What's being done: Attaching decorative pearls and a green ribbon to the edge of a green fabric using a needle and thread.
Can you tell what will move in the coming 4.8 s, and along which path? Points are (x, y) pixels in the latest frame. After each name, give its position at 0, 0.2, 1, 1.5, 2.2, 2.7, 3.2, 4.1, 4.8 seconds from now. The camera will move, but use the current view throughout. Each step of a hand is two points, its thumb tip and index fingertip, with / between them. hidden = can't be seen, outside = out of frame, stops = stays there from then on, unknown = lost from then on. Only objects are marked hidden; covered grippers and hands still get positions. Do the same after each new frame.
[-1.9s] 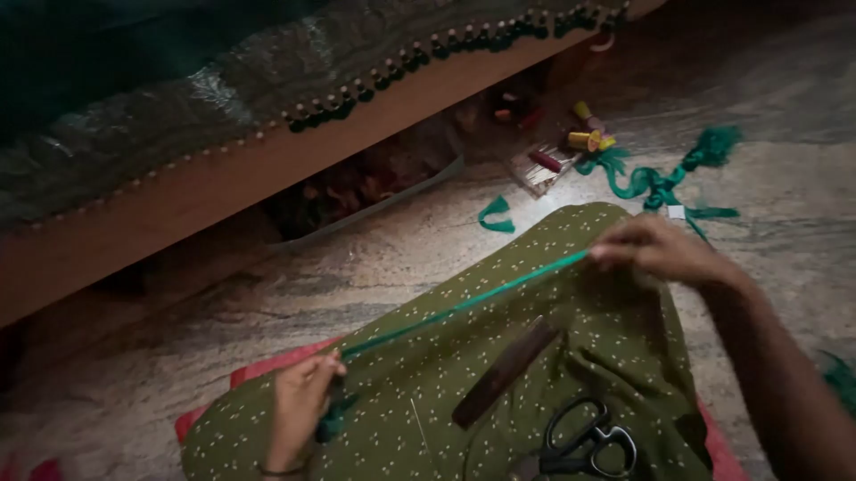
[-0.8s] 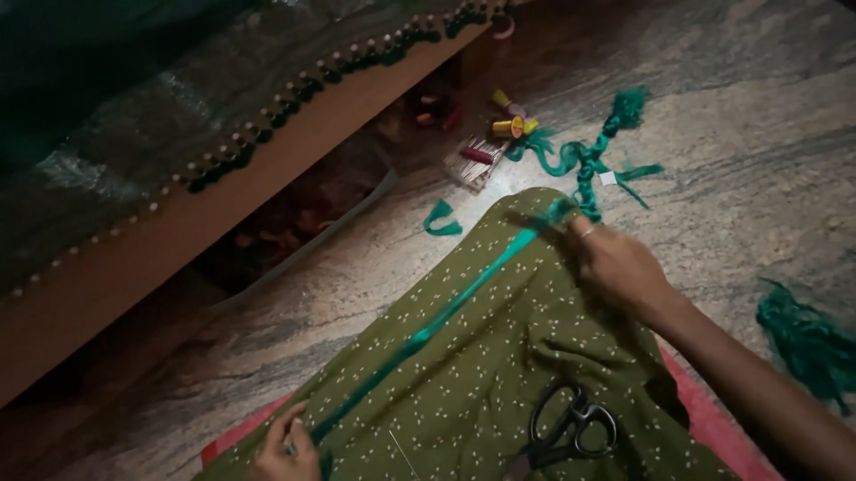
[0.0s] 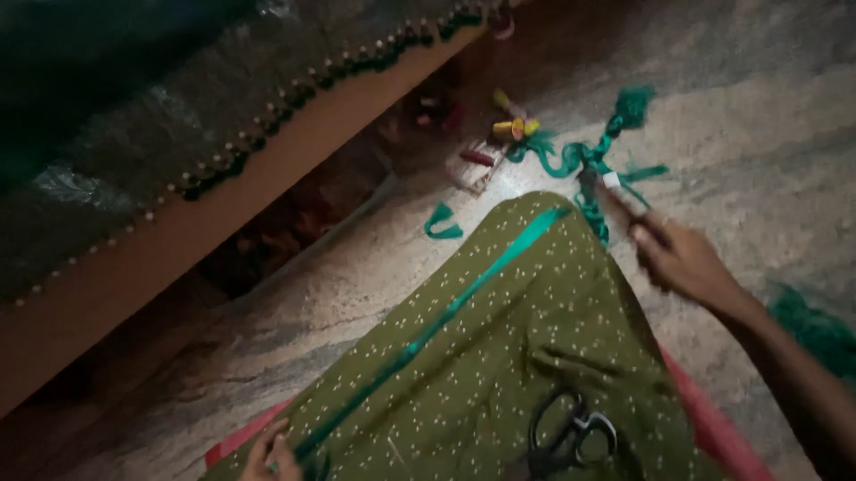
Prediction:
green silk thread bundle: (439, 323) (430, 329) (431, 339) (423, 339) (410, 323) (394, 337) (405, 328) (430, 330) (400, 319)
dark brown comb: (618, 206) (536, 384) (536, 384) (536, 384) (536, 384) (536, 384) (470, 284) (587, 182) (542, 226)
left hand: (273, 434)/(277, 424) (272, 436)/(275, 424) (264, 436)/(265, 423) (253, 443)/(254, 430) (246, 444)/(247, 432) (240, 444)/(242, 432) (242, 439)/(240, 430) (283, 423)/(283, 408) (266, 422)/(270, 409)
right hand: (634, 244)/(629, 239) (582, 305)/(575, 293) (607, 208)/(598, 200) (534, 203)/(519, 204) (533, 212)/(537, 214) (532, 225)/(508, 200) (504, 303)/(499, 291) (604, 209)/(606, 204) (567, 250)/(567, 229)

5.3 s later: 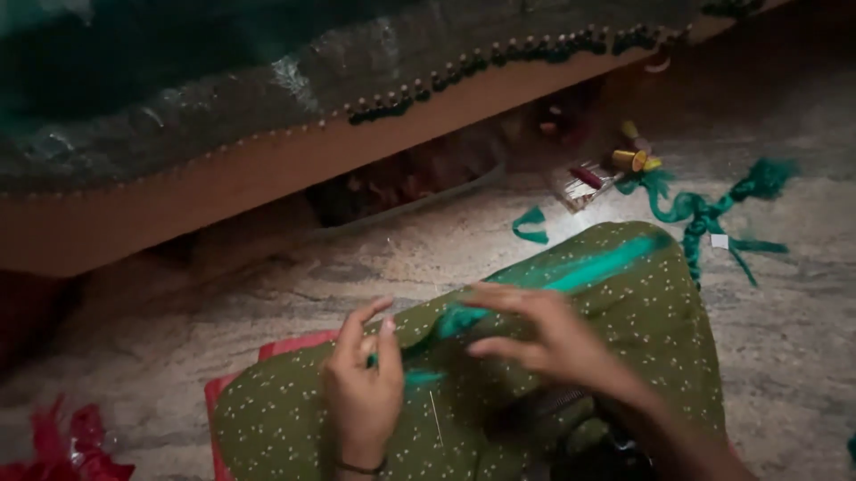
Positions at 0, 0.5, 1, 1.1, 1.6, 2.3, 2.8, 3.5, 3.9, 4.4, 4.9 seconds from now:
green silk thread bundle: (461, 318) (440, 345) (522, 312) (516, 313) (506, 316) (491, 323) (491, 324) (497, 334) (498, 335) (495, 321) (469, 329)
dark brown comb: (535, 408) (535, 408) (552, 413) (548, 415) (675, 288) (712, 301) (589, 422) stops
left hand: (383, 322)/(378, 295) (270, 354)/(265, 333) (372, 335)/(376, 323) (362, 341)/(365, 328) (342, 343)/(347, 338) (322, 352)/(326, 344) (323, 355)/(327, 343) (325, 359)/(327, 350) (323, 359)/(324, 348) (317, 360)/(321, 348) (324, 362)/(327, 348)
right hand: (473, 353)/(460, 301) (612, 314)/(597, 317) (577, 410)/(558, 370) (581, 406)/(568, 391) (695, 339)/(692, 314) (727, 325)/(728, 312) (661, 403)/(655, 402) (707, 256)/(692, 239) (641, 274)/(635, 259) (665, 268)/(654, 253) (559, 297)/(545, 276)

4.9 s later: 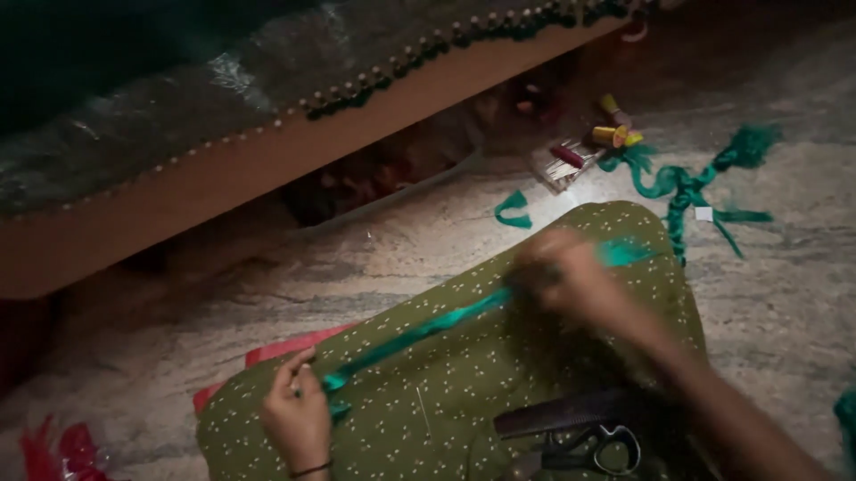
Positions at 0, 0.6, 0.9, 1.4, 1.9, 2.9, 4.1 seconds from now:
green silk thread bundle: (448, 321) (393, 351) (375, 368) (334, 388) (333, 402) (298, 411) (261, 427)
left hand: (304, 366)/(305, 351) (204, 406)/(209, 388) (183, 448)/(185, 430) (476, 325)/(464, 310) (478, 359)/(459, 347) (384, 328)/(386, 313) (323, 351)/(345, 291)
right hand: (537, 280)/(521, 260) (542, 294)/(535, 294) (529, 292)/(523, 292) (490, 330)/(477, 324) (480, 347)/(471, 345) (421, 421)/(432, 417) (443, 344)/(426, 333)

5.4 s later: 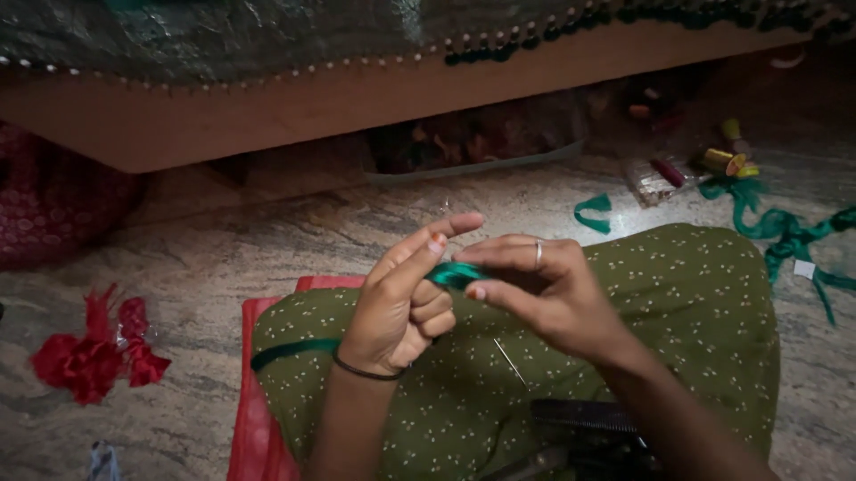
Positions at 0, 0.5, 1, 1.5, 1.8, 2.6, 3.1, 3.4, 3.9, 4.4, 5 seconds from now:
green silk thread bundle: (448, 275) (458, 277) (454, 279) (450, 273) (453, 275) (462, 281) (467, 280) (471, 275) (473, 289) (390, 348) (447, 379)
left hand: (435, 241)/(472, 219) (439, 241)/(472, 223) (438, 242)/(472, 224) (432, 234)/(465, 218) (440, 236)/(472, 222) (449, 244)/(478, 231) (460, 243)/(488, 230) (460, 238)/(488, 224) (461, 263)/(489, 259) (531, 309)/(534, 287) (451, 272)/(454, 275)
right hand: (474, 297)/(459, 261) (495, 285)/(485, 284) (528, 242)/(513, 231) (490, 274)/(483, 273) (493, 268)/(478, 258) (492, 279)/(487, 277) (504, 284)/(500, 285) (536, 258)/(518, 241) (508, 291)/(494, 293) (545, 303)/(529, 306) (483, 366)/(472, 376)

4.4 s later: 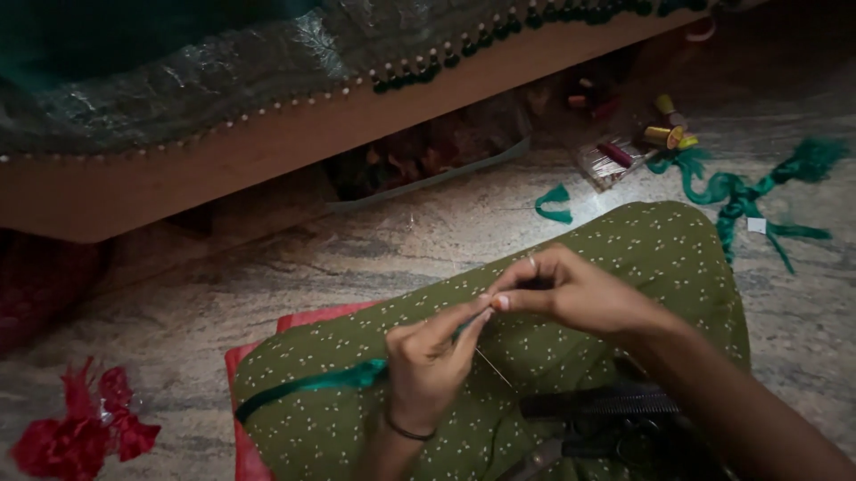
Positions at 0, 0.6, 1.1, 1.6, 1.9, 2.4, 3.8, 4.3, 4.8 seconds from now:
green silk thread bundle: (354, 377) (424, 395) (419, 398) (332, 430) (333, 428) (331, 428) (335, 426) (341, 417) (342, 430)
long sewing needle: (494, 367) (488, 361) (485, 357) (469, 287) (457, 303) (490, 267) (469, 298) (456, 295) (458, 293)
left hand: (485, 313)/(484, 292) (410, 288)/(414, 290) (419, 293)/(428, 292) (435, 308)/(438, 301) (450, 316)/(454, 309) (445, 308)/(452, 303) (446, 305)/(450, 298) (432, 298)/(442, 294) (439, 298)/(446, 292)
right hand: (504, 304)/(489, 308) (459, 374)/(450, 386) (490, 373)/(507, 369) (490, 296)/(486, 289) (474, 310)/(467, 303) (510, 273)/(506, 259) (491, 302)/(496, 302) (479, 306)/(483, 304) (465, 304)/(454, 281)

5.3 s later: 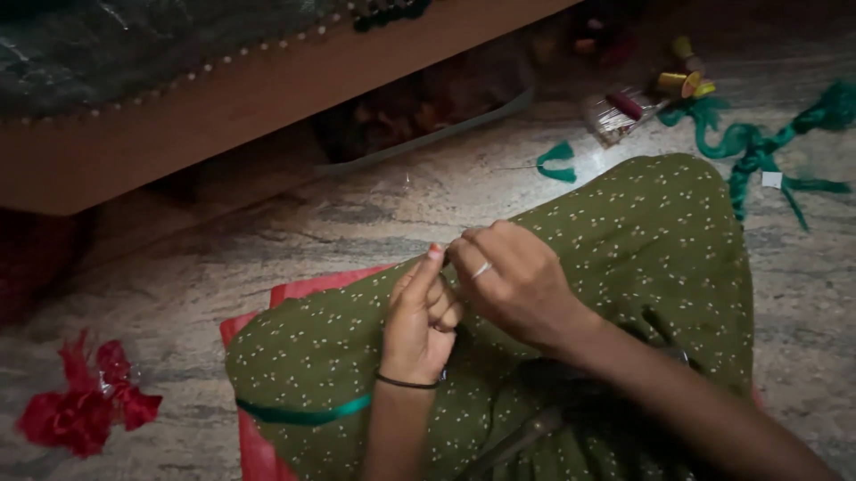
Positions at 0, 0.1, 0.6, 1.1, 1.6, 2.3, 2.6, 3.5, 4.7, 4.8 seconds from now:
green silk thread bundle: (341, 409) (346, 406) (424, 375) (346, 415) (410, 383) (426, 370) (429, 296) (383, 323) (661, 118) (643, 218)
long sewing needle: hidden hidden hidden hidden hidden (471, 256) (478, 271) (458, 283) (681, 126) hidden
left hand: (428, 255)/(430, 273) (426, 248)/(453, 248) (489, 281)/(481, 253) (460, 247)/(467, 249) (484, 283)/(465, 263) (453, 243)/(460, 240) (412, 217)/(429, 209) (333, 373)/(290, 359) (657, 128)/(641, 127) outside
right hand: (460, 263)/(456, 244) (470, 246)/(472, 238) (496, 256)/(489, 266) (483, 258)/(471, 244) (480, 257)/(475, 260) (485, 253)/(487, 278) (489, 270)/(496, 296) (474, 296)/(481, 291) (682, 137)/(695, 144) outside

